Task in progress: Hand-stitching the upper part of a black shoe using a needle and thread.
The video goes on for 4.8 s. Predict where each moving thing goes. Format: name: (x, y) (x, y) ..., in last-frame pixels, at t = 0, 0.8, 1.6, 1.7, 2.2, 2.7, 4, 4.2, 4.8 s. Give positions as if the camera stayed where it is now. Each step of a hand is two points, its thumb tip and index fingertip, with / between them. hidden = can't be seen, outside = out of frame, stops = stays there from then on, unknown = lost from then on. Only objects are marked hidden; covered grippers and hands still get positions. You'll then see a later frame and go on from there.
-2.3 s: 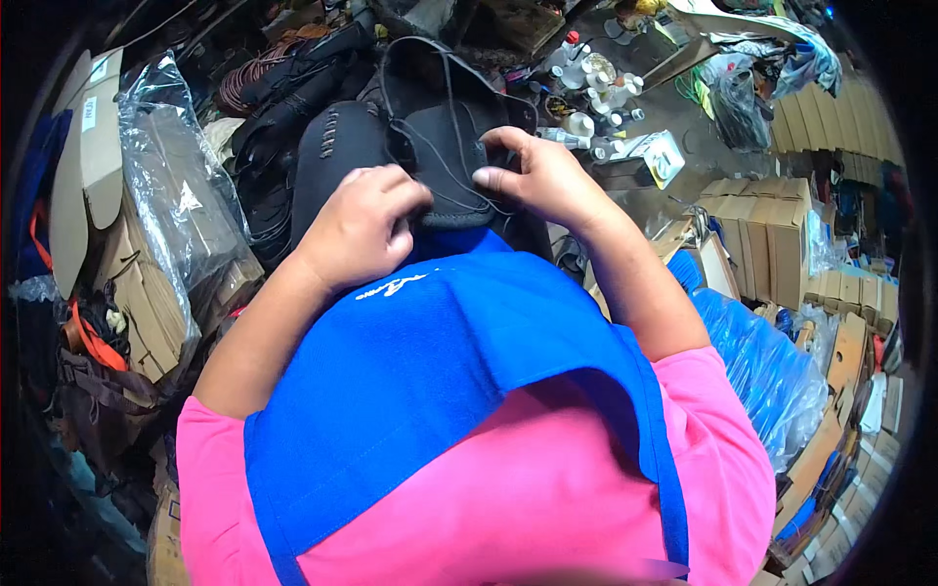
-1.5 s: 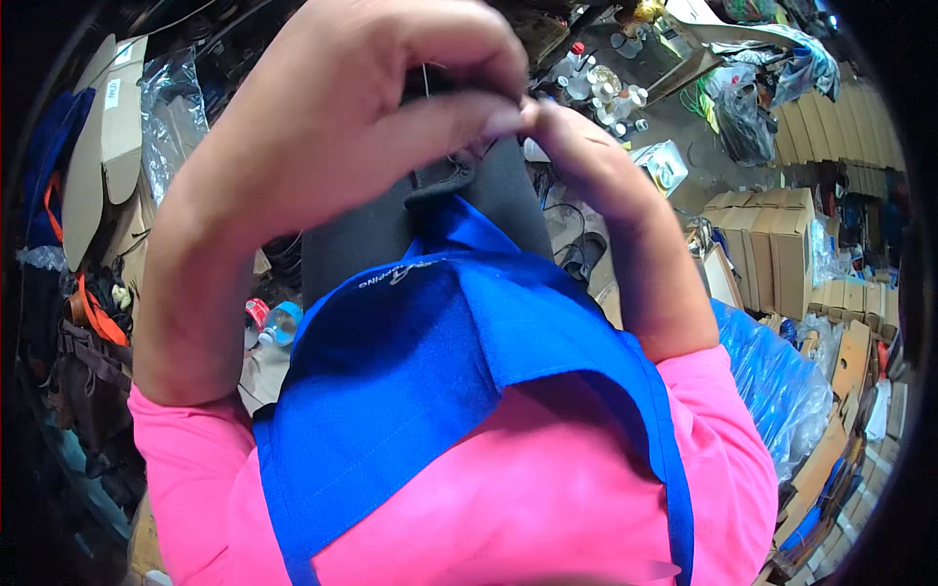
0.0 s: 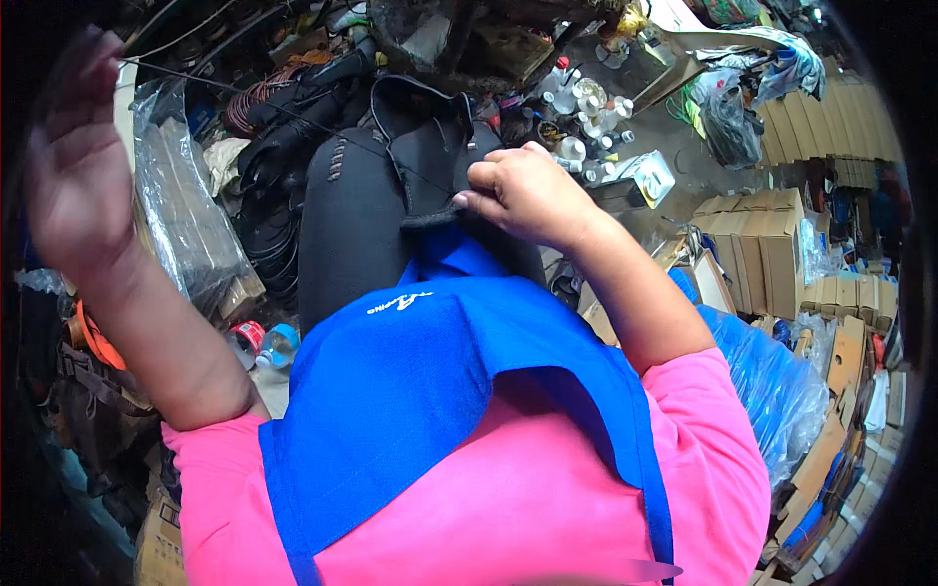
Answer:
black shoe: (428, 154) (439, 194) (438, 180) (438, 181) (439, 179) (441, 182) (433, 157) stops
steel sewing needle: hidden (523, 196) (476, 188) (476, 189) (474, 185) (480, 185) (469, 189) stops
steel sewing needle: (129, 60) hidden hidden hidden hidden hidden (445, 183) stops
black thread: (278, 110) (493, 213) (464, 196) (464, 197) (465, 194) (488, 205) (485, 211) (436, 170) (437, 161)
left hand: (83, 104)/(102, 58) (466, 175)/(457, 154) (450, 175)/(473, 167) (449, 175)/(473, 168) (456, 175)/(478, 168) (449, 188)/(479, 167) (411, 194)/(423, 183) (409, 194)/(431, 184) (419, 188)/(435, 181)
right hand: (460, 205)/(483, 196) (537, 215)/(540, 212) (506, 201)/(490, 187) (505, 202)/(490, 189) (502, 200)/(484, 185) (506, 198)/(486, 187) (501, 207)/(477, 193) (502, 196)/(475, 188) (497, 197)/(473, 187)

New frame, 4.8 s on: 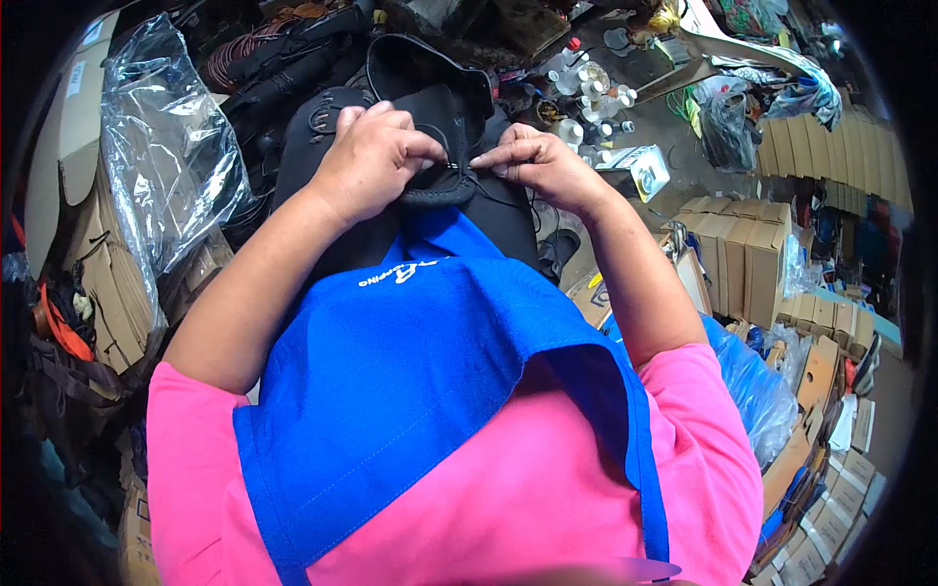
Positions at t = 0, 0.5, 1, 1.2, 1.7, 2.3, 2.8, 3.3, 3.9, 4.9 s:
steel sewing needle: (448, 163) (440, 173) (439, 154) (444, 167) (447, 164) (446, 156) (439, 173) (394, 158) hidden (440, 164)
black thread: (437, 132) (437, 133) (431, 127) (428, 136) (432, 131) (437, 126) (480, 193) (429, 147) (365, 143) (489, 197)
left hand: (414, 160)/(432, 154) (407, 173)/(419, 166) (408, 166)/(421, 160) (411, 169)/(430, 163) (415, 169)/(432, 163) (422, 163)/(435, 160) (433, 187)/(435, 167) (372, 160)/(386, 148) (211, 96)/(216, 80) (403, 169)/(423, 161)
right hand: (497, 177)/(473, 164) (493, 181)/(472, 166) (502, 190)/(475, 175) (504, 181)/(475, 167) (497, 177)/(472, 165) (494, 177)/(471, 162) (488, 185)/(467, 168) (501, 185)/(476, 166) (505, 202)/(478, 174) (498, 173)/(474, 164)

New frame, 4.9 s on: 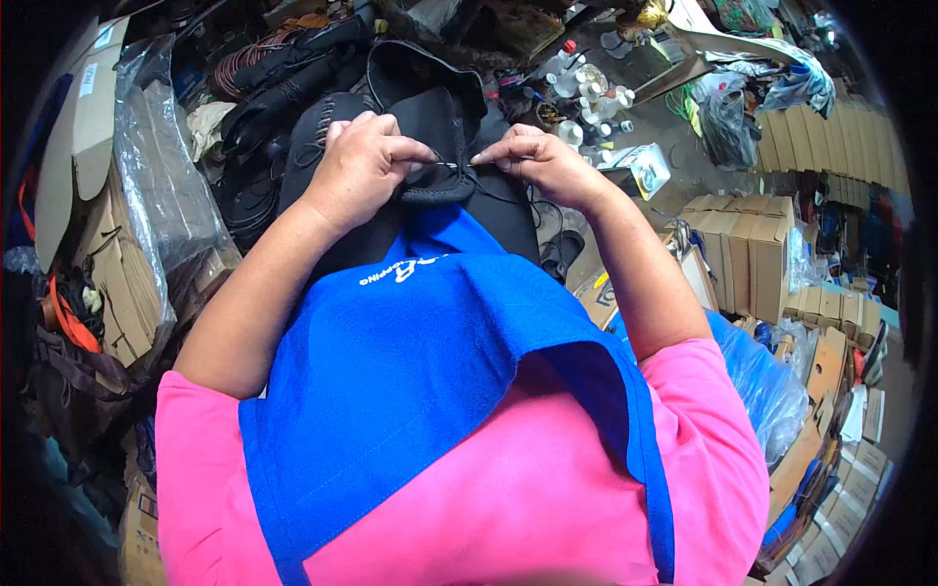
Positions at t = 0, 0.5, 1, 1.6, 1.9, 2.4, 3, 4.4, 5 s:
steel sewing needle: (465, 163) (463, 163) (462, 165) (461, 164) (459, 165) (461, 161) (459, 163) (435, 169) (379, 157)
steel sewing needle: (443, 163) (451, 158) (444, 168) (442, 164) (438, 172) (446, 163) hidden (488, 164) (511, 128)
black thread: (491, 193) (496, 196) (491, 194) (492, 195) (492, 193) (491, 193) (480, 183) (464, 180) (432, 168)
left hand: (407, 167)/(426, 159) (430, 159)/(441, 155) (420, 173)/(431, 163) (413, 166)/(420, 161) (416, 183)/(420, 174) (429, 175)/(431, 154) (434, 171)/(435, 158) (418, 174)/(417, 165) (422, 170)/(422, 168)
right hand: (499, 170)/(475, 162) (503, 175)/(470, 163) (497, 184)/(472, 165) (495, 181)/(470, 163) (491, 185)/(470, 167) (484, 177)/(470, 158) (484, 179)/(470, 161) (497, 191)/(501, 172) (493, 172)/(484, 161)

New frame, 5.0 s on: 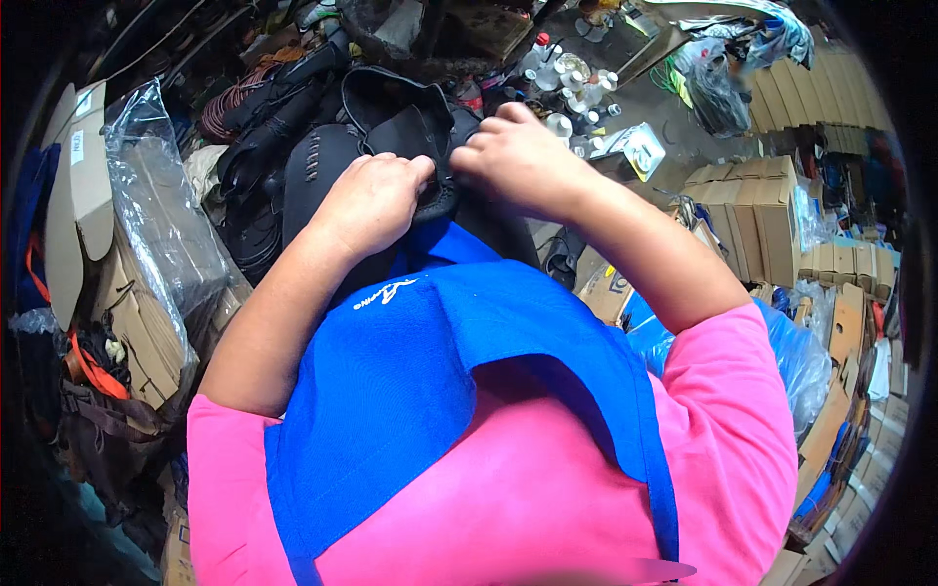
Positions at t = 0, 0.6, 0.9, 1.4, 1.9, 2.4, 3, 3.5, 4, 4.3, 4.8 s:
black shoe: (410, 139) (411, 143) (411, 143) (411, 143) (429, 176) (426, 177) (423, 178) (410, 144) (409, 147) (409, 147) (431, 140)
steel sewing needle: (367, 183) (278, 187) (369, 204) (406, 174) (434, 153) hidden hidden hidden (336, 138) hidden hidden
steel sewing needle: (493, 134) (512, 90) (529, 126) (547, 173) (465, 165) (456, 175) hidden hidden hidden hidden hidden
black thread: (421, 185) (369, 179) (416, 191) (388, 181) (455, 181) hidden hidden (425, 175) (469, 171) stops
left hand: (413, 187)/(413, 184) (242, 191)/(249, 183) (355, 225)/(352, 223) (318, 200)/(328, 158) (439, 172)/(440, 157) (429, 181)/(455, 164) (427, 178)/(441, 154) (391, 205)/(389, 163) (298, 98)/(316, 145) (282, 87)/(298, 124) (444, 158)/(445, 105)
right hand: (483, 179)/(472, 170) (526, 93)/(517, 98) (470, 207)/(484, 201) (569, 182)/(562, 175) (487, 155)/(477, 147) (484, 187)/(470, 176) (469, 181)/(464, 179) (473, 179)/(479, 181) (511, 186)/(534, 194) (533, 202)/(536, 212) (463, 178)/(475, 168)

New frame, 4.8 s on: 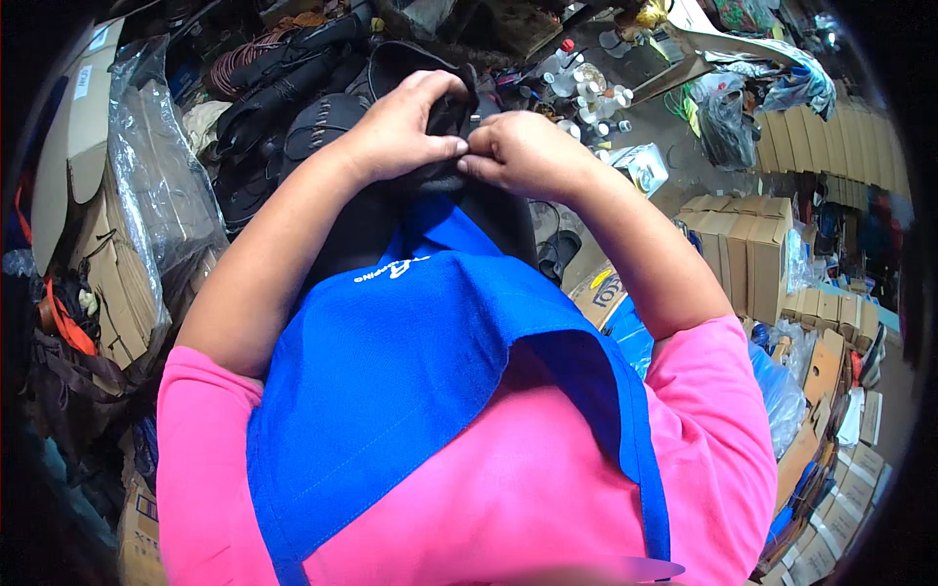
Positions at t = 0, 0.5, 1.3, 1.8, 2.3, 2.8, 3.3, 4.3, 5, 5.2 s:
black shoe: (444, 123) (443, 122) (438, 145) (434, 146) (436, 149) (426, 120) stops
steel sewing needle: hidden hidden hidden hidden hidden (405, 146) (439, 153) (440, 154) (455, 157) (473, 150)
steel sewing needle: hidden (508, 173) (477, 155) (467, 154) (467, 156) (455, 153) (459, 156) (457, 155) (433, 157) (425, 158)
black thread: (481, 163) (477, 158) (463, 160) (454, 158) (454, 160) (430, 147) (449, 163) (448, 166) (440, 150) (438, 145)
left hand: (452, 144)/(462, 91) (456, 145)/(466, 89) (453, 133)/(468, 126) (452, 139)/(471, 127) (438, 142)/(468, 124) (378, 155)/(394, 144) (403, 157)/(428, 147) (408, 167)/(421, 150) (434, 159)/(431, 145) (404, 161)/(399, 152)
right hand: (468, 167)/(482, 159) (526, 203)/(551, 208) (509, 172)/(495, 157) (498, 165)/(482, 150) (481, 167)/(478, 153) (493, 184)/(471, 161) (494, 160)/(471, 153) (488, 176)/(467, 157) (464, 161)/(468, 159) (490, 156)/(491, 150)

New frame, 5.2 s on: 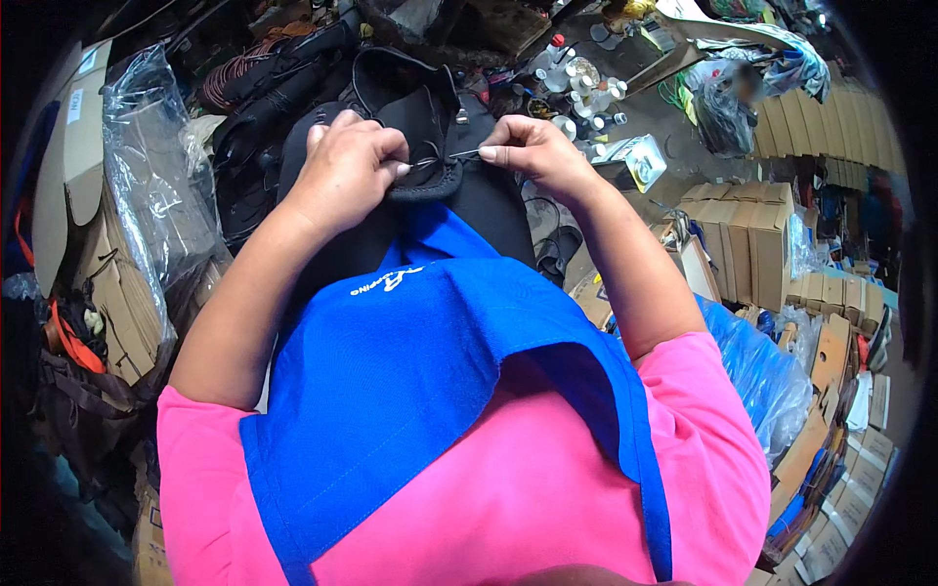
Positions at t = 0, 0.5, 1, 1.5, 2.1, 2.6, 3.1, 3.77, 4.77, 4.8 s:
black shoe: (415, 123) (412, 120) (410, 119) (412, 121) (412, 125) (412, 125) (427, 134) (427, 157) stops
steel sewing needle: (463, 154) (477, 150) (476, 152) (476, 153) (525, 133) (494, 134) (461, 137) (468, 157) hidden hidden
steel sewing needle: (416, 164) hidden hidden hidden (286, 170) (362, 141) (439, 122) (443, 132) hidden hidden
black thread: (428, 151) (442, 161) (446, 161) (451, 162) (385, 156) (392, 164) (448, 157) (454, 163) hidden hidden
left hand: (395, 169)/(390, 160) (414, 162)/(419, 155) (416, 166)/(421, 157) (415, 163)/(420, 158) (266, 184)/(268, 180) (180, 187)/(188, 190) (429, 155)/(440, 110) (438, 154)/(443, 132) (425, 169)/(451, 151) (425, 167)/(450, 149)
right hand: (481, 158)/(482, 152) (511, 128)/(517, 116) (492, 166)/(484, 150) (508, 163)/(503, 140) (534, 135)/(537, 134) (620, 97)/(622, 102) (486, 138)/(476, 128) (482, 159)/(476, 151) (474, 162)/(469, 157) (471, 159)/(470, 155)

